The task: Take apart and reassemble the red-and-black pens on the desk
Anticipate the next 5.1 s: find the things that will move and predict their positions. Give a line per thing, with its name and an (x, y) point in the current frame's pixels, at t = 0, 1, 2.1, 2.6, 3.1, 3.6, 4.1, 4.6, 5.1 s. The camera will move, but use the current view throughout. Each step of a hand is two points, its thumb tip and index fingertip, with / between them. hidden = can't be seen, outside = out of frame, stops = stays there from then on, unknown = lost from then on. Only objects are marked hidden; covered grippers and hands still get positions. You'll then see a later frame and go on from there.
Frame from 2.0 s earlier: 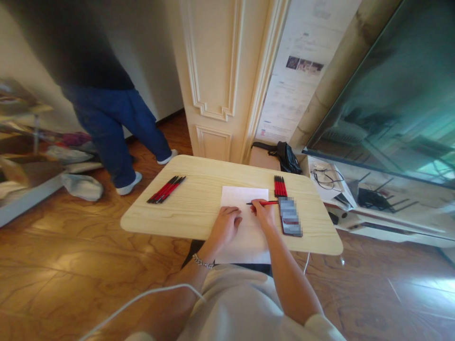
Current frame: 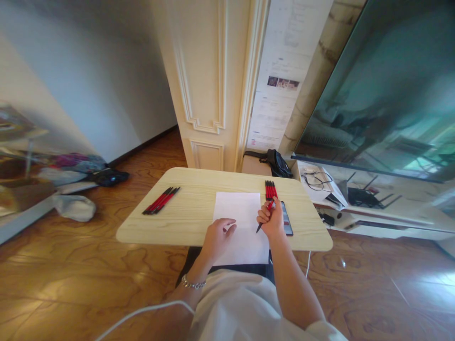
red-and-black pen: (266, 214) (242, 221) (277, 191) stops
red-and-black pen (barrel): hidden hidden hidden hidden hidden hidden (157, 202) (219, 213) (235, 223)
left hand: (235, 225)/(236, 221) (242, 218)/(245, 220) (234, 227)/(238, 221) (234, 227)/(238, 220) (234, 225)/(238, 220) (165, 205)/(164, 204) (166, 205)/(163, 207) (218, 220)/(216, 219) (236, 231)/(235, 230)
right hand: (277, 197)/(267, 206) (249, 231)/(248, 229) (279, 193)/(280, 194) (278, 193)/(279, 194) (278, 188)/(278, 189) (246, 228)/(245, 221) stops

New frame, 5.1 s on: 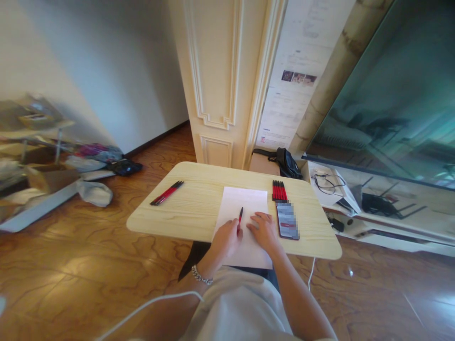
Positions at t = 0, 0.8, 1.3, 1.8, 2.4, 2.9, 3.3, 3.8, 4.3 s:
red-and-black pen (barrel): (240, 222) (238, 227) (238, 227) (246, 227) (239, 233) (239, 236) stops
left hand: (240, 229)/(240, 229) (228, 233)/(227, 237) (230, 233)/(229, 237) (231, 230)/(231, 232) (244, 231)/(243, 236) (243, 232)/(242, 246) (243, 231)/(247, 240) stops
right hand: (250, 224)/(251, 217) (259, 228)/(255, 227) (238, 210)/(245, 212) (243, 206)/(246, 214) (247, 217)/(242, 216) stops

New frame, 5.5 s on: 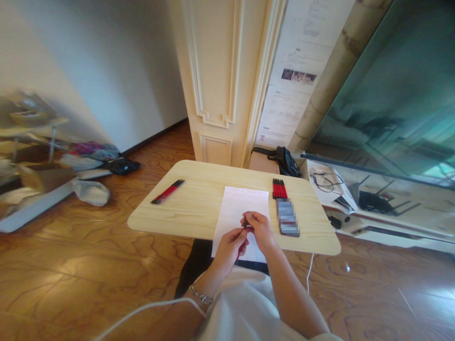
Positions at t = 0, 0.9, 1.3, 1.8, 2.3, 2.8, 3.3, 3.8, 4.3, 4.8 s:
red-and-black pen (barrel): (242, 236) (241, 234) (240, 238) (231, 239) (232, 239) (235, 239) (235, 239) (239, 241) (237, 240) (239, 245)
black pen grip section: hidden (246, 220) (251, 207) (238, 211) stops
thin pen ink refill: hidden hidden (246, 222) (234, 222) (236, 220) (239, 220) (238, 220) (250, 212) stops
left hand: (246, 232)/(251, 234) (247, 231)/(249, 226) (246, 231)/(249, 230) (236, 229)/(239, 225) (238, 228)/(241, 225) (240, 230)/(242, 227) (240, 230)/(241, 227) (245, 231)/(248, 230) (241, 230)/(244, 225) (245, 229)/(241, 226)
right hand: (249, 214)/(244, 216) (249, 212)/(245, 211) (254, 199)/(252, 199) (237, 207)/(240, 208) (242, 207)/(239, 213) (244, 206)/(247, 213) (245, 205)/(246, 212) (252, 207)/(250, 211) (249, 208)/(251, 213) (244, 226)/(242, 229)

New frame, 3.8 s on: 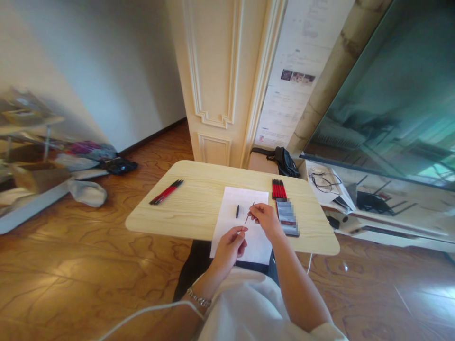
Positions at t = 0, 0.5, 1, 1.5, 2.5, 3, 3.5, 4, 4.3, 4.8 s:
red-and-black pen (barrel): (239, 242) (236, 241) (239, 246) (244, 245) (241, 240) (246, 237) (261, 215) stops
left hand: (245, 232)/(247, 231) (240, 231)/(243, 226) (245, 230)/(240, 227) (249, 231)/(244, 230) (245, 229)/(245, 228) (247, 228)/(247, 224) (246, 230)/(244, 227) (243, 229)/(241, 227) (237, 227)/(238, 230) (231, 226)/(232, 235)
right hand: (251, 208)/(250, 212) (249, 209)/(250, 214) (244, 226)/(241, 230) (245, 228)/(241, 231) (258, 208)/(255, 208) (247, 237)/(248, 236) (262, 213)/(262, 215) (259, 213)/(262, 216) (261, 218)/(262, 223) (269, 226)/(269, 236)

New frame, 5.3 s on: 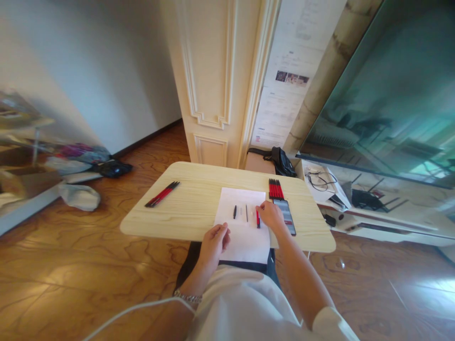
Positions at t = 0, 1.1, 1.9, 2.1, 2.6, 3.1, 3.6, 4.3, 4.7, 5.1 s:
red-and-black pen (barrel): (258, 217) (255, 215) (242, 225) (232, 233) (229, 230) (234, 229) (234, 232) (234, 233) (232, 231) (228, 230)
small white pen clicker part: (252, 214) hidden hidden hidden (247, 218) (243, 215) (240, 223) hidden hidden hidden
left hand: (229, 225)/(230, 234) (236, 225)/(237, 235) (238, 225)/(238, 217) (235, 225)/(238, 221) (233, 226)/(236, 222) (238, 230)/(242, 224) (241, 232)/(245, 232) (241, 233)/(244, 231) (238, 231)/(241, 227) (235, 230)/(238, 226)
right hand: (258, 206)/(261, 210) (259, 206)/(260, 207) (242, 220)/(240, 224) (240, 224)/(235, 228) (249, 218)/(247, 218) (245, 217)/(242, 214) (242, 223)/(240, 222) (243, 228)/(240, 224) (243, 213)/(245, 215) (246, 213)/(248, 213)

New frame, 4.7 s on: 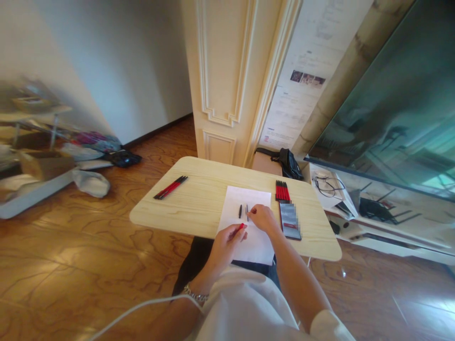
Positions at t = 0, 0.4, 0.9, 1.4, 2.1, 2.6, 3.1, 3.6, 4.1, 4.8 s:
thin pen ink refill: (247, 212) (250, 212) (254, 205) (261, 203) (250, 219) (247, 225) (243, 218) (246, 218) (249, 219) (241, 220)
left hand: (244, 230)/(247, 227) (241, 229)/(244, 225) (242, 229)/(245, 225) (247, 230)/(250, 226) (247, 233)/(250, 234) (247, 235)/(249, 238) (244, 231)/(246, 228) (245, 231)/(247, 228) (247, 233)/(249, 230) (242, 230)/(244, 227)
right hand: (249, 213)/(251, 215) (252, 213)/(254, 213) (255, 210)/(256, 211) (258, 208)/(257, 206) (247, 226)/(246, 227) (247, 224)/(248, 229) (248, 208)/(250, 209) (255, 204)/(252, 203) (256, 205)/(253, 205) (243, 206)/(246, 209)

